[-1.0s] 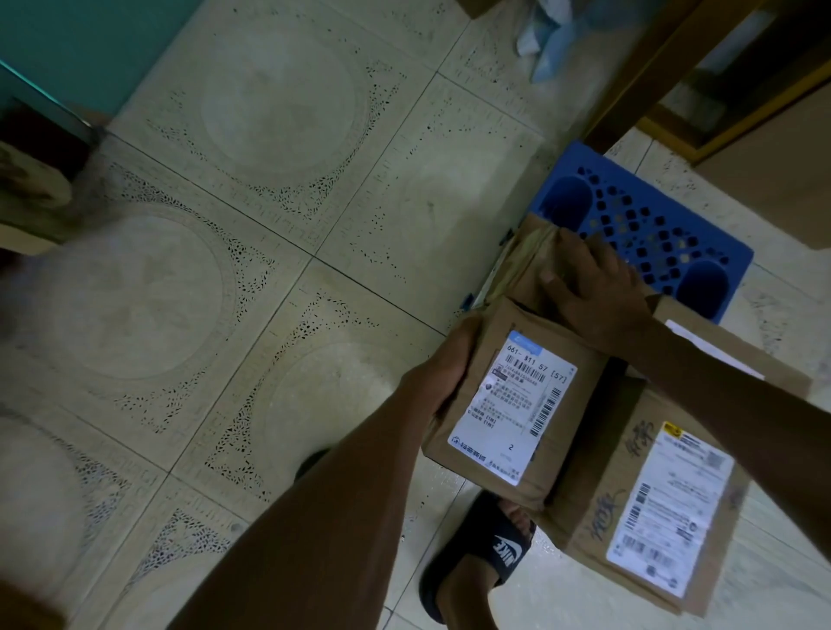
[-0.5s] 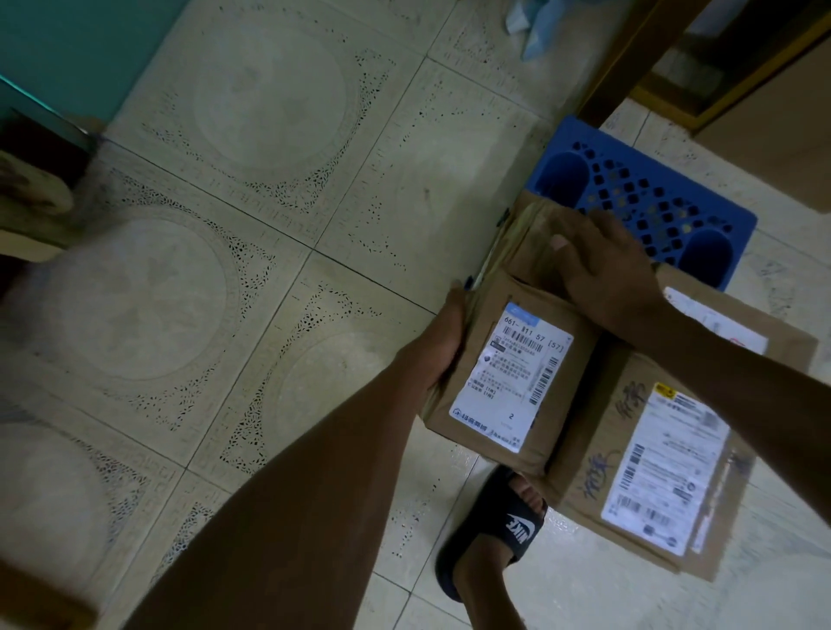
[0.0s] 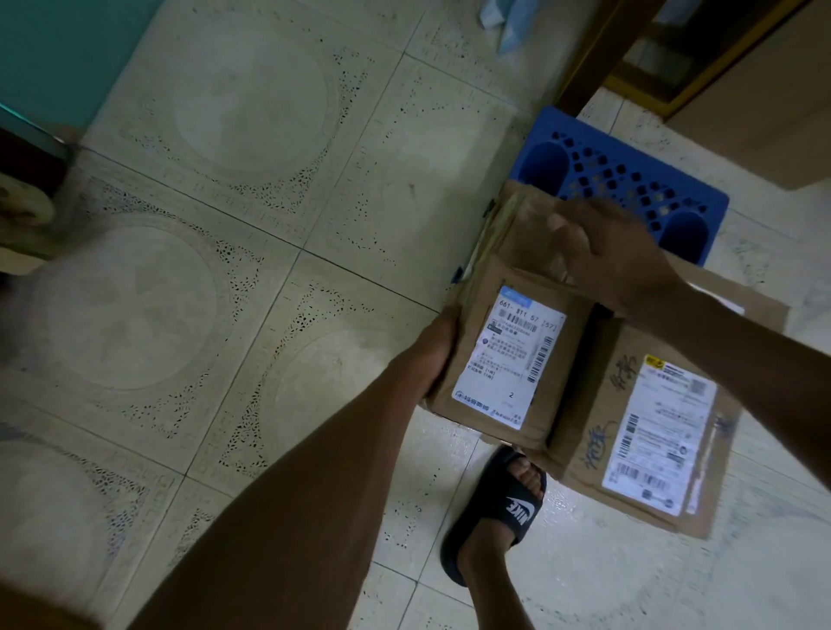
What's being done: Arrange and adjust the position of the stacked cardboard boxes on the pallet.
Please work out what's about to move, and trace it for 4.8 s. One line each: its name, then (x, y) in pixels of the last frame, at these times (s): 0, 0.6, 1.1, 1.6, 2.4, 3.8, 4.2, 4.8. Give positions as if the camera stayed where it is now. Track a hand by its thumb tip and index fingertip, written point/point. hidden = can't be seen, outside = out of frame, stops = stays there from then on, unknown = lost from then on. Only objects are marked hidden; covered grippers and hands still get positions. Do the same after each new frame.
cardboard box with blue-and-white label: (509, 353) (506, 349) (495, 374) (506, 384) (502, 413) (483, 443) stops
cardboard box labeled 1-4-6: (645, 429) (645, 429) (645, 429) (645, 429) (645, 429) (645, 429) (645, 429) (618, 466)
left hand: (459, 300)/(479, 329) (445, 294)/(451, 314) (405, 343)/(402, 342) (468, 399)/(469, 375) (448, 367)/(455, 365) (420, 348)/(432, 352) (470, 473)/(483, 480) (498, 488)/(517, 518)
right hand: (557, 219)/(554, 212) (601, 226)/(600, 260) (484, 375)/(512, 318) (522, 421)/(553, 364) (549, 461)/(576, 399) (550, 482)/(537, 474) (564, 513)/(589, 490) (557, 501)/(592, 476)

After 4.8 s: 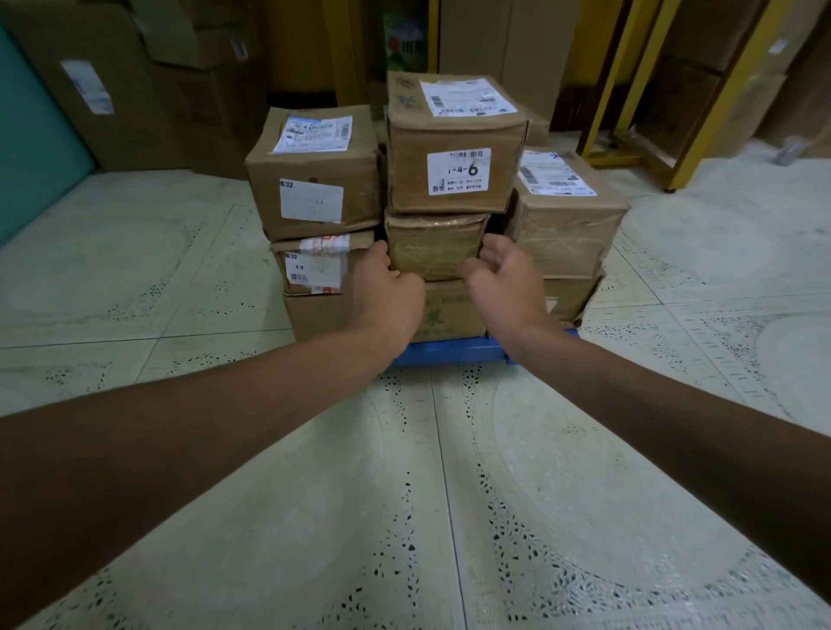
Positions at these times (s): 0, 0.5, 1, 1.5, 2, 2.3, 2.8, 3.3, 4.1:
cardboard box with blue-and-white label: (316, 171) (316, 171) (316, 171) (316, 171) (314, 170) (306, 169) (312, 172) (306, 173) (268, 180)
pale cardboard box with white top label: (566, 212) (566, 212) (566, 212) (566, 212) (550, 214) (546, 213) (545, 197) stops
left hand: (398, 278)/(417, 257) (399, 277)/(415, 264) (370, 288)/(395, 288) (188, 196)/(210, 207) (264, 149)/(274, 162) (250, 154)/(260, 149) (237, 102)/(257, 129) (261, 149)/(276, 144) (201, 154)/(225, 168)
right hand: (466, 258)/(482, 228) (474, 262)/(488, 230) (513, 252)/(501, 239) (632, 187)/(603, 199) (599, 173)/(575, 185) (596, 175)/(575, 188) outside (294, 66)/(283, 71) (255, 106)/(288, 178)

